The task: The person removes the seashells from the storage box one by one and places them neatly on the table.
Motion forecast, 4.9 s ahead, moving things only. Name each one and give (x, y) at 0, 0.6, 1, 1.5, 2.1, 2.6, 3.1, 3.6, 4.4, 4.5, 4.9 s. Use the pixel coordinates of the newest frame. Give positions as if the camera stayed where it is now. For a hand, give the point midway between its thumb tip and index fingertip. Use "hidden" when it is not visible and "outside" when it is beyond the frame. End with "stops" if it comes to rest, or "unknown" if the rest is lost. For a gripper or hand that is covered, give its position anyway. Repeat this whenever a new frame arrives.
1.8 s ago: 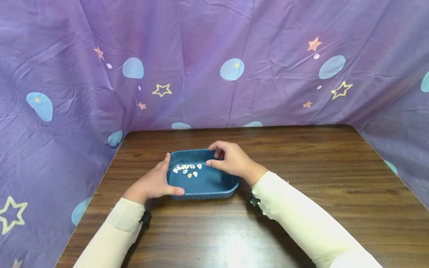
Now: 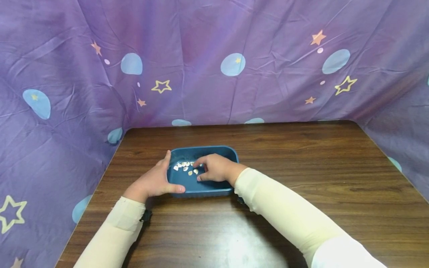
small white seashell: (196, 171) (200, 174) (201, 175) (201, 175) (201, 176) (201, 175) (198, 171) (197, 163) (224, 144) (229, 144) (244, 146)
right hand: (201, 172) (206, 176) (207, 175) (208, 175) (208, 176) (208, 176) (206, 172) (205, 163) (230, 146) (235, 145) (249, 147)

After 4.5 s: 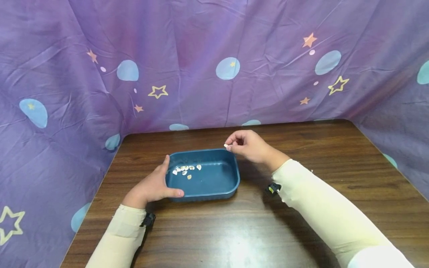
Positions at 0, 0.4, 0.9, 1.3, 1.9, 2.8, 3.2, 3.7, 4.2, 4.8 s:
small white seashell: (226, 146) (241, 148) (247, 156) (247, 162) (247, 165) hidden hidden hidden (248, 165) (248, 165)
right hand: (232, 147) (246, 149) (254, 157) (254, 163) (252, 163) (217, 154) (207, 159) (204, 164) (204, 167) (206, 171)

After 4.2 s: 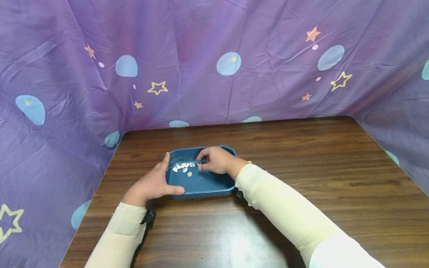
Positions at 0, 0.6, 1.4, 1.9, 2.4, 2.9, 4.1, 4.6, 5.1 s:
small white seashell: (199, 164) (201, 167) (203, 170) (203, 171) (203, 171) (203, 169) (212, 148) (239, 145) (253, 155)
right hand: (205, 165) (207, 168) (210, 170) (210, 171) (210, 171) (210, 171) (219, 149) (245, 146) (259, 155)

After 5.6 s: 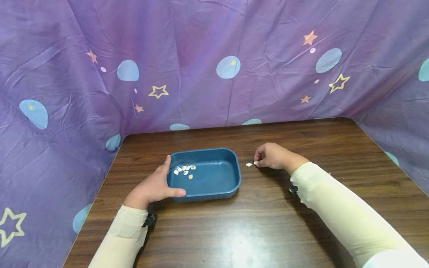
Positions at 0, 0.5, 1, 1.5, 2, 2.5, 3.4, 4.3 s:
right hand: (262, 163) (262, 164) (250, 151) (226, 155) (208, 163) (200, 171) (197, 177) (202, 180)

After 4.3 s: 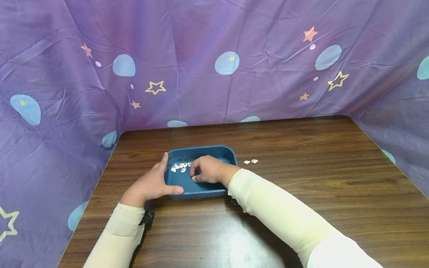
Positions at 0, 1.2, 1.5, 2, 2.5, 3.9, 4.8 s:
small beige seashell: (193, 177) (195, 177) (195, 177) (195, 177) (193, 176) (225, 147) (261, 157)
right hand: (200, 178) (202, 177) (203, 177) (203, 177) (200, 176) (231, 148) (266, 157)

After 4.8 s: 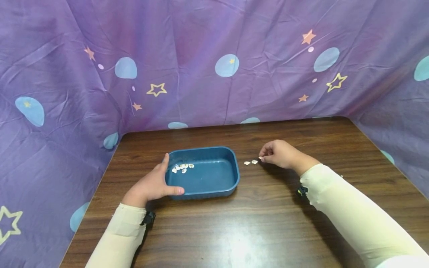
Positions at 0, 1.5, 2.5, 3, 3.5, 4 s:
right hand: (266, 158) (244, 148) (204, 158) (196, 163) (196, 166) (197, 168)

